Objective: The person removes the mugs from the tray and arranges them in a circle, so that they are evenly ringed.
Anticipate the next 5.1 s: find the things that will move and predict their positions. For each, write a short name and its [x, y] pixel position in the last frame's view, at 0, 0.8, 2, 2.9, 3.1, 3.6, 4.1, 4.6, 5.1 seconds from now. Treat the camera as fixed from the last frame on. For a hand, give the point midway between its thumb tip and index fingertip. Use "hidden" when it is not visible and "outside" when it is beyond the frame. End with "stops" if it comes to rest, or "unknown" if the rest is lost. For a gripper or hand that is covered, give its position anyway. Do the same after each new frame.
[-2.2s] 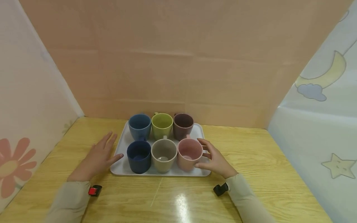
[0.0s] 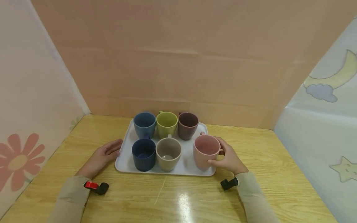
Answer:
pink mug: [206, 151] [224, 141] [235, 128] stops
right hand: [211, 150] [231, 140] [242, 127] [245, 129] [245, 129] [252, 123] [231, 120] [199, 122] [194, 122]

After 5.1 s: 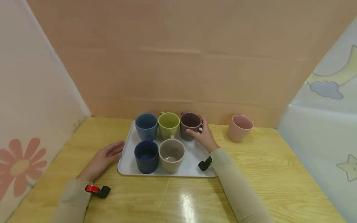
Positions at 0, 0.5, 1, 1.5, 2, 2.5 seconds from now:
brown mug: [190, 126] [191, 127] [192, 129] [196, 129] [214, 118] [237, 114]
right hand: [196, 123] [196, 124] [197, 127] [201, 126] [222, 116] [247, 112]

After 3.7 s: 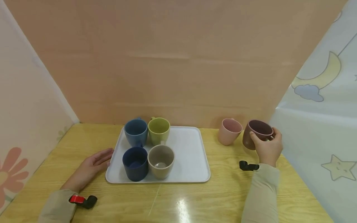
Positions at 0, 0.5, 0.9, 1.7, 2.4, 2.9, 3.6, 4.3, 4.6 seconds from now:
brown mug: [257, 134] [253, 139] [250, 141] [249, 141] [249, 137] stops
right hand: [268, 130] [264, 136] [262, 137] [267, 137] [247, 122] [200, 137] [169, 162] [165, 165] [170, 163]

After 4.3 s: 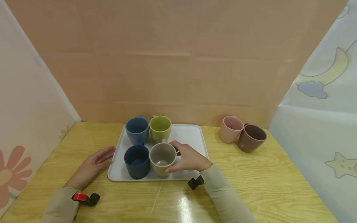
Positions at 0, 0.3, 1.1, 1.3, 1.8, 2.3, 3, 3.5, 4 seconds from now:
beige mug: [163, 159] [168, 158] [190, 150] [197, 147] [211, 142] [215, 141] [218, 140] stops
right hand: [166, 162] [171, 161] [195, 148] [202, 145] [217, 142] [223, 140] [227, 138] [226, 139] [226, 144]

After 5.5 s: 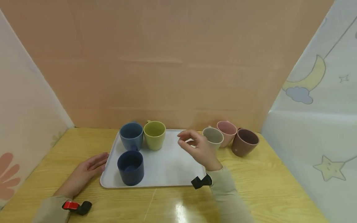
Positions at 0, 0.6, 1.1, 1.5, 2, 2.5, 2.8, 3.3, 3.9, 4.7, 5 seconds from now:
navy blue mug: [131, 168] [131, 168] [132, 167] [132, 167] [134, 167] [137, 167] [141, 166] [151, 166] [184, 166] [219, 166] [222, 164]
right hand: [181, 142] [145, 164] [134, 166] [132, 167] [136, 168] [138, 168] [142, 165] [152, 166] [187, 167] [225, 166] [228, 163]

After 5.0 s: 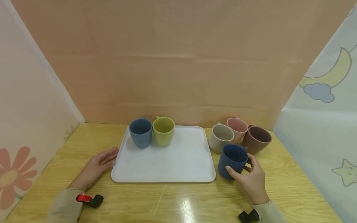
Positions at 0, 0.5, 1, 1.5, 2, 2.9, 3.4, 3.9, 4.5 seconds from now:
right hand: [239, 162] [237, 162] [236, 162] [234, 163] [241, 157] [186, 142] [174, 134] [168, 129] [167, 130]

